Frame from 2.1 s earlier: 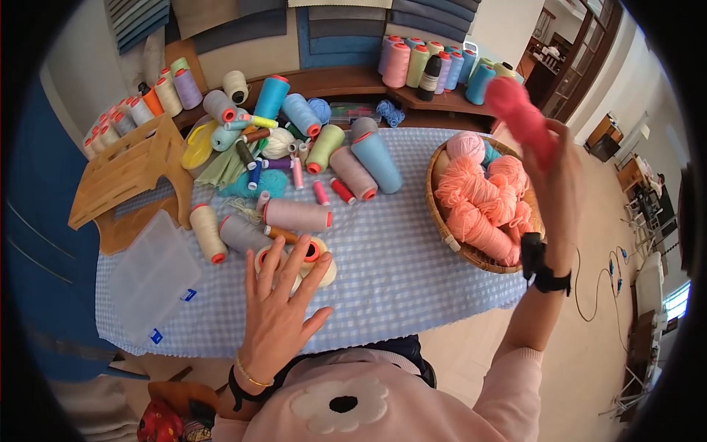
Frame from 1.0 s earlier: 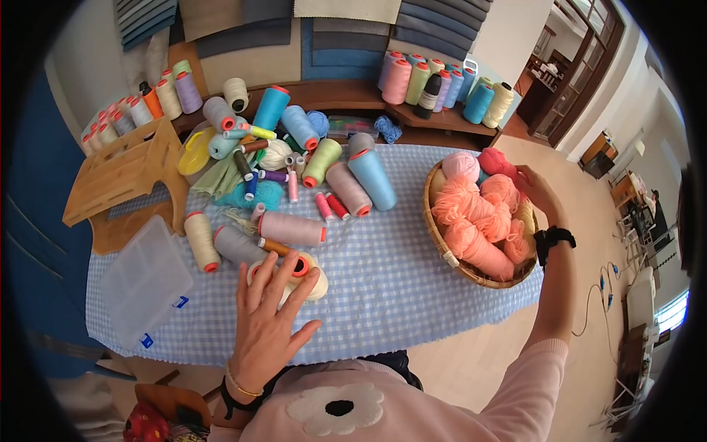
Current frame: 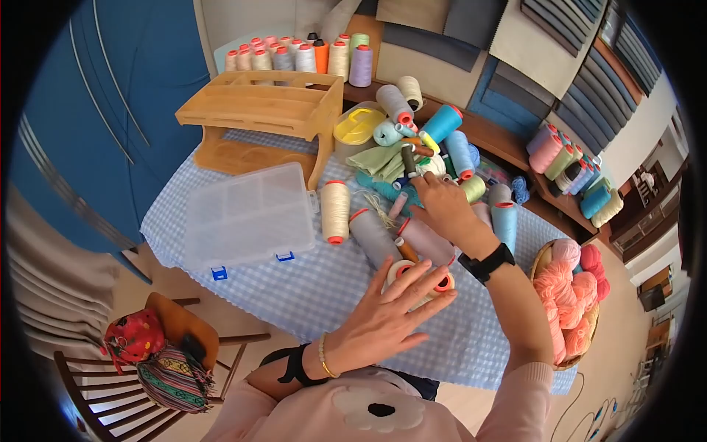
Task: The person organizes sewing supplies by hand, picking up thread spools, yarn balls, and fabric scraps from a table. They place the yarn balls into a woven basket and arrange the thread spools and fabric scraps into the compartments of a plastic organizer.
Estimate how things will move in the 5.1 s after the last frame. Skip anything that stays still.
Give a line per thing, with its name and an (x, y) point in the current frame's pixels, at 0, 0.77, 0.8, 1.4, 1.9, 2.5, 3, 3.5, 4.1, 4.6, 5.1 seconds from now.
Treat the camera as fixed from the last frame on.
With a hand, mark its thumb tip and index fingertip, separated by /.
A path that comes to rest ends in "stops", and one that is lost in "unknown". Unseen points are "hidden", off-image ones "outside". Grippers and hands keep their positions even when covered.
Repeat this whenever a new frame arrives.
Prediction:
teal yarn skein: (387, 190) (401, 197) (401, 197) (507, 230) (624, 303) (590, 323) stops
white yarn ball: (431, 164) (431, 164) (431, 164) (431, 164) (431, 164) (431, 164) (431, 164) (431, 164) (423, 172) (419, 178) (529, 190)
right hand: (414, 210)/(415, 185) (420, 214)/(434, 193) (421, 215)/(434, 194) (526, 257)/(537, 228) (618, 326)/(631, 322) (584, 328)/(597, 332) (600, 332)/(607, 329) (446, 203)/(450, 183) (412, 186)/(426, 153) (405, 198)/(419, 163) (518, 207)/(537, 169)

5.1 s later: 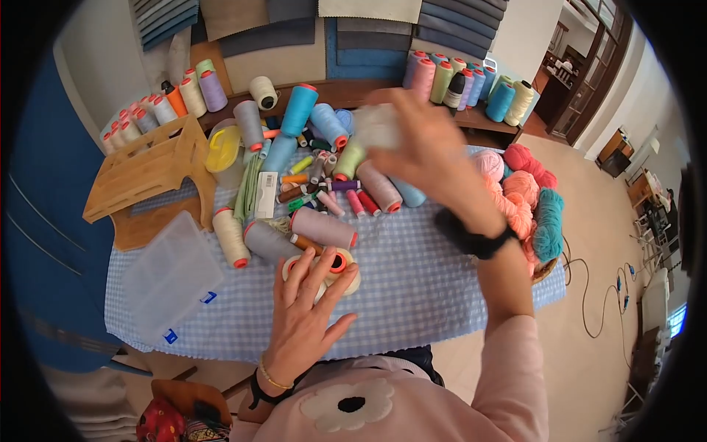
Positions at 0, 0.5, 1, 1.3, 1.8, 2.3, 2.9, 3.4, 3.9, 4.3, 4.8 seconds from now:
white yarn ball: (378, 128) (506, 181) stops
light blue yarn ball: (344, 120) (344, 120) (344, 120) (344, 120) (349, 124) (357, 128) (400, 91) (566, 144) (542, 186) (583, 282) (497, 310)
right hand: (377, 150)/(377, 102) (508, 190)/(510, 157) (371, 136)/(364, 121) (352, 123)/(338, 106) (354, 138)/(344, 113) (355, 134)/(357, 113) (391, 95)/(395, 72) (559, 135)/(564, 122) (552, 188)/(542, 152) (604, 333)/(605, 231) (497, 339)/(505, 272)

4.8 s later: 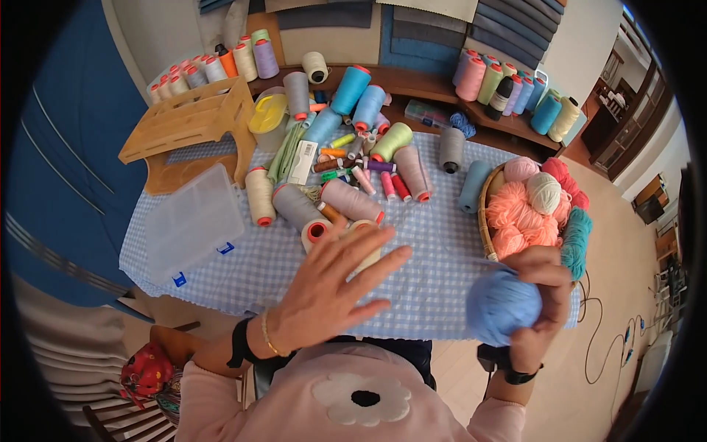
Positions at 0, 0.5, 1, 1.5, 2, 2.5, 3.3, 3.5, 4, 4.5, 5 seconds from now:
light blue yarn ball: (504, 307) (370, 310) (303, 298) (222, 275) (111, 310) (184, 253) (273, 250) (304, 259) (282, 245) (326, 284) (307, 291)
left hand: (378, 305)/(402, 250) (368, 347)/(377, 269) (296, 325)/(312, 246) (199, 306)/(212, 218) (120, 362)/(82, 271) (174, 269)/(170, 212) (311, 267)/(265, 209) (339, 275)/(303, 219) (244, 228)/(298, 217) (366, 312)/(336, 244) (328, 326)/(310, 245)
right hand: (498, 339)/(520, 272) (356, 335)/(376, 255) (415, 293)/(405, 289) (456, 297)/(462, 289) (501, 242)/(496, 229) (506, 281)/(500, 228) (342, 318)/(341, 315) (357, 325)/(357, 321) (398, 292)/(398, 297) (432, 249)/(430, 261) (416, 268)/(414, 271)

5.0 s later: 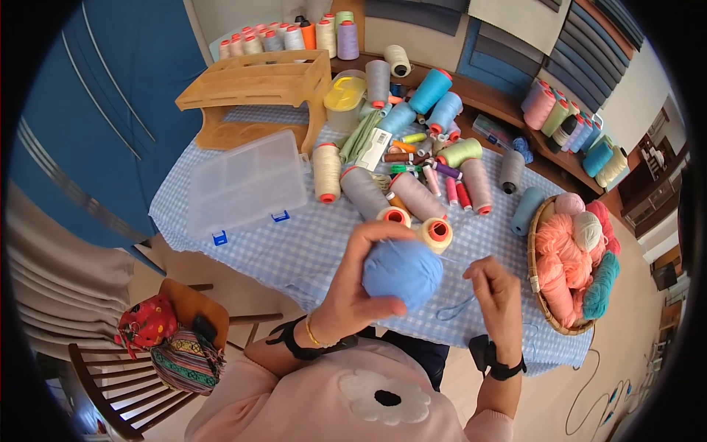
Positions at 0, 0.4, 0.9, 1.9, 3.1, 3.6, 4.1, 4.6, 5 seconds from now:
light blue yarn ball: (402, 273) (389, 227) (426, 313) (432, 290) (419, 325) (414, 262) (419, 323) (412, 295) (416, 271)
left hand: (410, 311)/(402, 229) (401, 245)/(370, 188) (421, 349)/(445, 281) (435, 328)/(450, 261) (392, 352)/(433, 273) (430, 287)/(417, 228) (414, 350)/(437, 282) (390, 315)/(431, 247) (404, 281)/(421, 225)
right hand: (475, 274)/(472, 277) (416, 333)/(419, 324) (476, 294)/(479, 291) (456, 311)/(468, 308) (454, 291)/(458, 290) (419, 326)/(425, 317) (451, 296)/(457, 292) (434, 288)/(438, 287) (414, 313)/(420, 305)

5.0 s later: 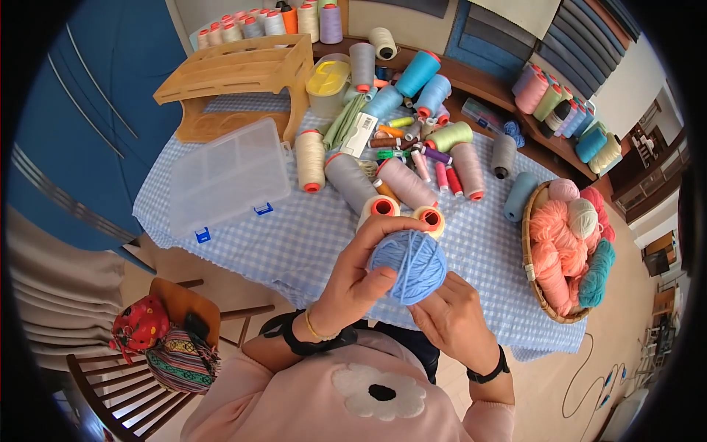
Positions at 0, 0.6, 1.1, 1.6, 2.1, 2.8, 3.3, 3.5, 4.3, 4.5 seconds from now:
light blue yarn ball: (408, 266) (416, 278) (468, 286) (624, 246) (598, 247) stops
small dark blue yarn bundle: (514, 133) (514, 133) (514, 133) (514, 133) (514, 133) (520, 125) (526, 119) (598, 138) (605, 210) (604, 222)
left hand: (396, 282)/(412, 216) (404, 289)/(422, 238) (453, 337)/(465, 261) (449, 299)/(461, 233) (427, 264)/(447, 218) (316, 235)/(313, 199) (348, 247)/(350, 213) (361, 258)/(365, 227) (359, 251)/(371, 215) (328, 243)/(337, 208)
right hand: (407, 307)/(413, 299) (426, 315)/(463, 246) (453, 323)/(480, 247) (616, 260)/(638, 233) (595, 237)/(610, 195) (505, 127)/(503, 124) (528, 120)/(530, 123) (605, 144)/(605, 144) (570, 138)/(563, 122) (499, 116)/(495, 107)

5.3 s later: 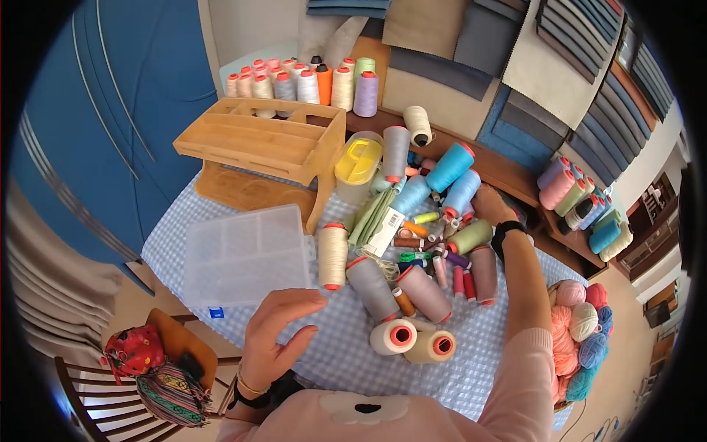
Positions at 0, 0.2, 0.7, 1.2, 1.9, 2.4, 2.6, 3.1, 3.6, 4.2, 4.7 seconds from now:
pale pink yarn skein: (467, 212) (467, 212) (467, 216) (497, 203) (650, 307) (611, 326) stops
green fabric bundle with label: (376, 222) (376, 222) (376, 222) (376, 222) (376, 222) (376, 222) (376, 222) (376, 222) (376, 222) (378, 210) (394, 195)
left hand: (314, 328)/(320, 304) (319, 331)/(326, 306) (312, 330)/(319, 309) (314, 359)/(324, 341) (362, 373)/(377, 358) (365, 363)/(387, 349) (366, 359)/(383, 342) (358, 358)/(374, 330) (330, 337)/(341, 311) (391, 257)/(392, 255) (404, 247)/(407, 239)
right hand: (468, 197)/(466, 191) (466, 196)/(465, 189) (468, 198)/(471, 179) (498, 213)/(511, 197) (645, 331)/(656, 318) (612, 354)/(624, 339) (624, 353)/(633, 336) (470, 382)/(476, 347) (434, 380)/(435, 339) (455, 393)/(474, 355) (470, 394)/(487, 360)

